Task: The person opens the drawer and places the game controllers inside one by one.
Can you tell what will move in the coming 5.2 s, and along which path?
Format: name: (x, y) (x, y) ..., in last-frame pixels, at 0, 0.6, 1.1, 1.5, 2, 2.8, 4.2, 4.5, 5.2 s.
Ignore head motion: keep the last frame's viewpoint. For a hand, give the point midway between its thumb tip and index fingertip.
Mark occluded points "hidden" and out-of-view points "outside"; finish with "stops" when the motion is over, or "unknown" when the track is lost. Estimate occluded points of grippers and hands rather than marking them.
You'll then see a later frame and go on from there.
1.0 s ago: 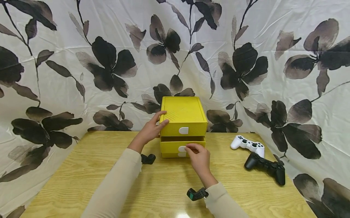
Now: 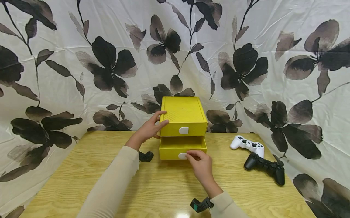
right hand: (181, 152) (181, 157) (181, 161) (182, 162) (189, 163) (217, 153) (245, 157) (249, 159) (249, 159)

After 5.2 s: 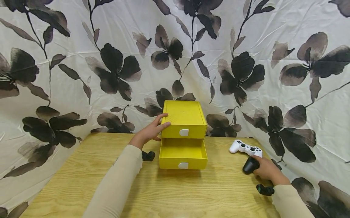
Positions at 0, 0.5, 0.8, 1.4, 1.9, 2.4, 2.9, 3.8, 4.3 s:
black game controller: (262, 168) (261, 168) (259, 167) (253, 161) (245, 156) (239, 151) (235, 148) (219, 142) (210, 140)
right hand: (248, 163) (246, 163) (244, 163) (237, 156) (229, 151) (224, 145) (219, 142) (205, 137) (196, 135)

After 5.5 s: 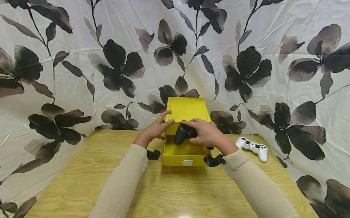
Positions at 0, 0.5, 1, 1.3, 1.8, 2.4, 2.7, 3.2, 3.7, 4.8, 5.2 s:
black game controller: (195, 134) (189, 138) (189, 142) (189, 144) (189, 146) (188, 149) (187, 150) (187, 150) (191, 145) stops
right hand: (180, 131) (176, 135) (175, 140) (175, 143) (175, 145) (175, 148) (175, 149) (177, 148) (184, 146) (190, 157) (188, 159)

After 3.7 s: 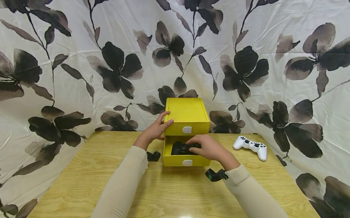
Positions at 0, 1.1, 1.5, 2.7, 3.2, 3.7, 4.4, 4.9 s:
yellow drawer with white tab: (186, 156) (186, 156) (186, 156) (187, 152) (186, 149) (186, 147) (186, 144) (186, 142)
right hand: (183, 146) (189, 157) (187, 159) (185, 157) (184, 152) (183, 147) (183, 141) (183, 139)

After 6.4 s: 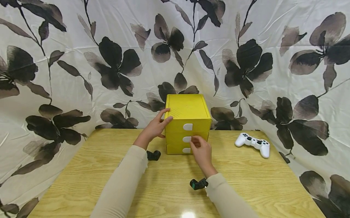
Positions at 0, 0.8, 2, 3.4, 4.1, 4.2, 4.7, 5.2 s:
right hand: (185, 139) (184, 145) (183, 147) (183, 150) (184, 154) (184, 155) (185, 158) (185, 161)

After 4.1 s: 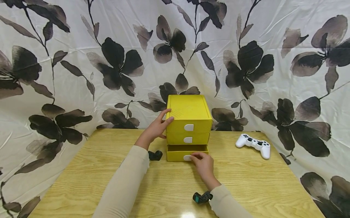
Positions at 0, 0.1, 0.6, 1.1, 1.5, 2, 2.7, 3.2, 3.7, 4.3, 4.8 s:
yellow drawer with white tab: (187, 153) (187, 154) (187, 155) (188, 157) (188, 158) stops
right hand: (185, 154) (185, 155) (185, 158) (186, 161) (186, 164) (186, 167) (188, 170) (190, 167) (201, 155) (212, 148) (220, 144)

